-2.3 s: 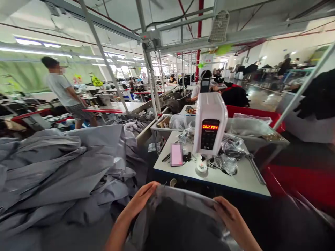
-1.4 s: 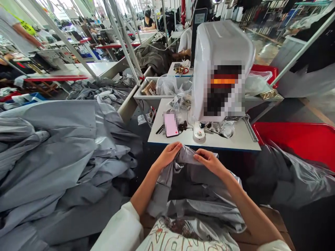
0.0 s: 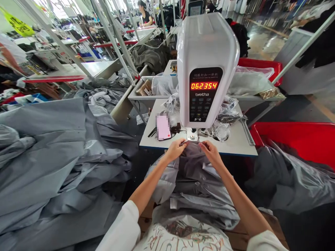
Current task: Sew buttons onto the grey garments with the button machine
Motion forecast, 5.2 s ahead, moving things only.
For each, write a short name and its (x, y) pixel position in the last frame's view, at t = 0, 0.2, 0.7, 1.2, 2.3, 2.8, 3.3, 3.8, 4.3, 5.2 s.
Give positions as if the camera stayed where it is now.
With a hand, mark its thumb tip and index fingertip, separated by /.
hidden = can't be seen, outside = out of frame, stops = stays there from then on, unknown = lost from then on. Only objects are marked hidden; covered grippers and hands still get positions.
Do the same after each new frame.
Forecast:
grey garment: (193, 185) (191, 183) (191, 180) (191, 180) (190, 183) (196, 182) (196, 182) (195, 182) (195, 180) (192, 178)
left hand: (189, 142)/(187, 147) (188, 133)/(185, 139) (188, 135)/(185, 138) (188, 134)/(186, 138) (193, 139)/(192, 135) stops
right hand: (200, 143)/(200, 146) (198, 136)/(200, 140) (196, 137)/(199, 141) (198, 135)/(199, 139) (203, 153)/(202, 151) unknown

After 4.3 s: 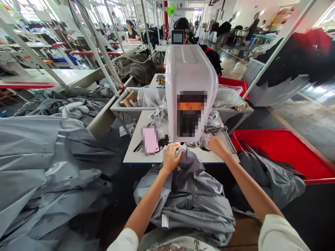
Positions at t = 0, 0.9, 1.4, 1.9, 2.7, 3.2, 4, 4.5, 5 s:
grey garment: (186, 195) (183, 193) (185, 194) (183, 194) (179, 195) stops

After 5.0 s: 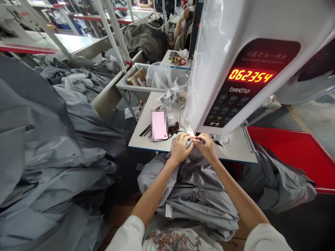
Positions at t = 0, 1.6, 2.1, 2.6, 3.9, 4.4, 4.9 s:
grey garment: (188, 190) (193, 160) (188, 165) (196, 174) (195, 193) (193, 193) (192, 194)
right hand: (194, 139)/(194, 139) (215, 134)/(209, 136) (212, 132)/(210, 136) (215, 134)/(211, 137) (200, 138)/(196, 139) (196, 140)/(193, 141) (197, 146)/(191, 141)

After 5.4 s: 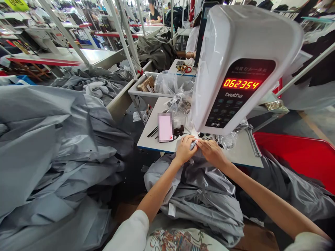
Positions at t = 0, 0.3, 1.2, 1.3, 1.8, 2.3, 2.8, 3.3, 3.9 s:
grey garment: (195, 194) (195, 194) (193, 197) (193, 197) (193, 196) (196, 198) (196, 194) (199, 204) (204, 207)
left hand: (196, 145)/(197, 141) (197, 145)/(197, 141) (198, 146)/(196, 141) (197, 146)/(196, 141) (197, 146)/(196, 141) (198, 147)/(197, 141) (193, 147)/(189, 147) (184, 185)/(177, 191) (193, 191)/(199, 178)
right hand: (203, 149)/(195, 144) (208, 145)/(206, 140) (202, 142)/(203, 145) (202, 142)/(203, 145) (202, 142)/(203, 145) (202, 142)/(203, 146) (201, 148)/(202, 145) (217, 182)/(216, 189) (214, 194)/(212, 203)

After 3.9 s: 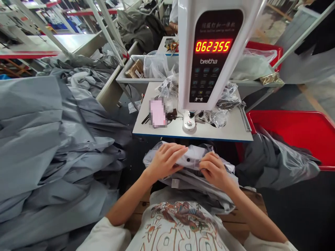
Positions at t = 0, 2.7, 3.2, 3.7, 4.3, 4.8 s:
grey garment: (193, 174) hidden (194, 174) (193, 172) (190, 170) (190, 164)
right hand: (202, 164)/(199, 171) (225, 94)/(223, 95) (192, 120)/(192, 121) (189, 119)/(191, 123) (187, 144)/(188, 147) (191, 124)/(193, 128)

